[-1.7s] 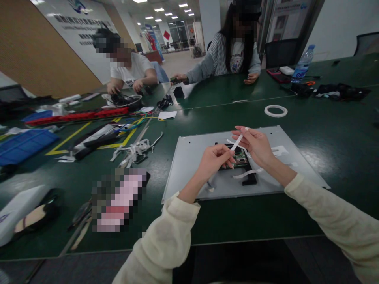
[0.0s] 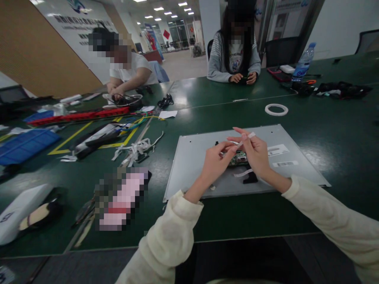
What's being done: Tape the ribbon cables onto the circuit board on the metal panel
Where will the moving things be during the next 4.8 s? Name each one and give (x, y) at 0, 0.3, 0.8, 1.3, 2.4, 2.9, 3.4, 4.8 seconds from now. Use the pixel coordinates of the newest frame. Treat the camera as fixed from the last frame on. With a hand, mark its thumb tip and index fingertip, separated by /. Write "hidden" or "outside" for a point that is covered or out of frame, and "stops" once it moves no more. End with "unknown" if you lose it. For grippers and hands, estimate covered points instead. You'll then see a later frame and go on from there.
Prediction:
white tape strip: (245, 140) (241, 142) (240, 143) (239, 147) (239, 144) (236, 144) (233, 147) (223, 143)
left hand: (236, 148)/(236, 146) (233, 146)/(234, 158) (237, 151)/(238, 164) (238, 152)/(237, 166) (233, 148)/(225, 158) (230, 146)/(221, 156) (226, 143)/(218, 155) (222, 139)/(226, 138)
right hand: (244, 136)/(234, 129) (238, 141)/(230, 130) (248, 129)/(254, 112) (240, 134)/(240, 119) (252, 133)/(245, 123) (257, 128)/(249, 120) (239, 144)/(250, 153) (236, 144)/(232, 153)

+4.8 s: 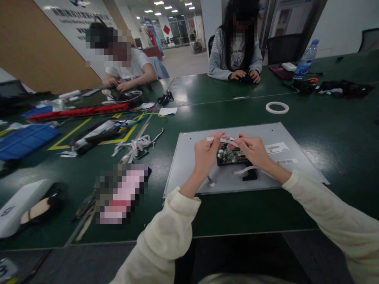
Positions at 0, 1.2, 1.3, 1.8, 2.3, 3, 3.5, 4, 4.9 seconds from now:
white tape strip: (223, 140) (216, 140) (218, 140) (221, 140) (220, 141) (222, 149) (219, 145) (222, 139) (220, 143)
left hand: (221, 135)/(225, 135) (214, 130)/(220, 130) (215, 130)/(221, 131) (224, 137)/(226, 134) (212, 128)/(221, 133) (219, 131)/(223, 134) (216, 130)/(219, 133) (196, 124)/(214, 127) (221, 132)/(224, 132)
right hand: (235, 141)/(231, 151) (238, 139)/(231, 131) (238, 141)/(226, 140) (226, 151)/(223, 160) (224, 155)/(220, 158) (236, 141)/(222, 144) (223, 153)/(218, 152) (226, 149)/(222, 149) (228, 149)/(220, 145)

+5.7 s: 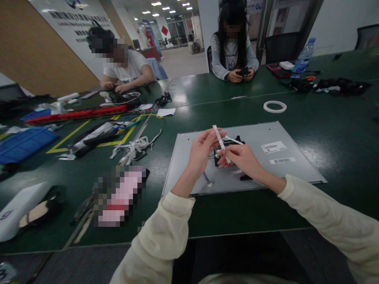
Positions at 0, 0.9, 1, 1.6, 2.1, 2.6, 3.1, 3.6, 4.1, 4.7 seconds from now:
left hand: (215, 132)/(220, 132) (216, 132)/(220, 131) (217, 132)/(220, 131) (216, 134)/(219, 131) (213, 133)/(211, 122) (215, 133)/(212, 125) (215, 132)/(220, 131) (213, 132)/(218, 130) (213, 134)/(199, 115) (223, 140)/(219, 122)
right hand: (221, 151)/(218, 156) (221, 154)/(216, 155) (221, 152)/(217, 154) (221, 153)/(216, 146) (222, 154)/(225, 132) (221, 153)/(218, 156) (222, 153)/(218, 155) (220, 154)/(213, 153) (221, 155)/(219, 136) (223, 152)/(222, 133)

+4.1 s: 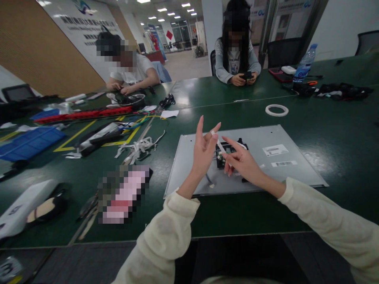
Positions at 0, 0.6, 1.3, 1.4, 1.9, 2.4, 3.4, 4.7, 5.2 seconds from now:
white tape strip: (220, 146) (223, 140) (222, 139) (222, 138) (219, 137) (220, 137) (222, 136) (221, 137) (223, 134)
left hand: (217, 136)/(203, 117) (226, 142)/(223, 124) (229, 144)/(224, 125) (228, 144)/(224, 125) (227, 146)/(219, 122) (229, 147)/(215, 117) (231, 151)/(220, 121) (229, 150)/(222, 122) (214, 140)/(205, 115)
right hand: (224, 156)/(222, 138) (226, 154)/(225, 134) (225, 151)/(220, 142) (226, 151)/(220, 142) (224, 155)/(224, 135) (224, 155)/(228, 131) stops

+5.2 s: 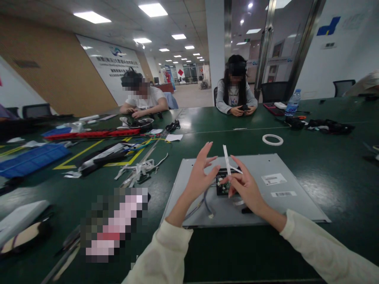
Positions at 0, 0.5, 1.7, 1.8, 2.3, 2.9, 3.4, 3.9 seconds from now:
white tape strip: (227, 162) (225, 171) (211, 183) (210, 179) (210, 177) (212, 178) (215, 173) (208, 182)
left hand: (219, 167)/(212, 144) (207, 199)/(211, 182) (213, 170)/(213, 174) (211, 168)/(211, 172) (208, 166)/(208, 169) (212, 169)/(213, 175) (201, 182)/(200, 170) (199, 211)/(207, 196)
right hand: (230, 177)/(230, 159) (224, 186)/(221, 177) (213, 204)/(206, 197) (215, 206)/(208, 188) (223, 194)/(215, 178) (224, 195)/(215, 190) (227, 186)/(218, 179) (220, 194)/(208, 187)

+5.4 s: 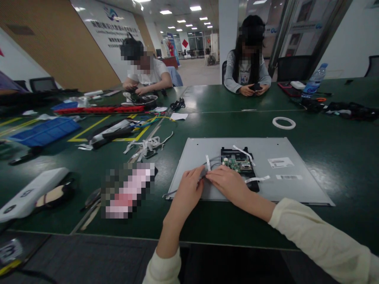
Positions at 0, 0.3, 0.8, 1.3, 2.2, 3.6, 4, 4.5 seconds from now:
grey cable with white connector: (204, 172) (204, 173) (204, 177) (215, 169) (202, 160) stops
left hand: (200, 180)/(207, 168) (202, 180)/(205, 169) (200, 184)/(205, 169) (203, 182)/(212, 167) (204, 182)/(210, 167) (206, 182)/(209, 166) (204, 183)/(207, 167) (267, 202)/(258, 179)
right hand: (210, 181)/(205, 179) (210, 181)/(207, 180) (209, 196)/(204, 188) (210, 198)/(204, 186) (214, 199)/(204, 192) (263, 196)/(255, 179) (256, 203)/(254, 178) (265, 203)/(258, 180)

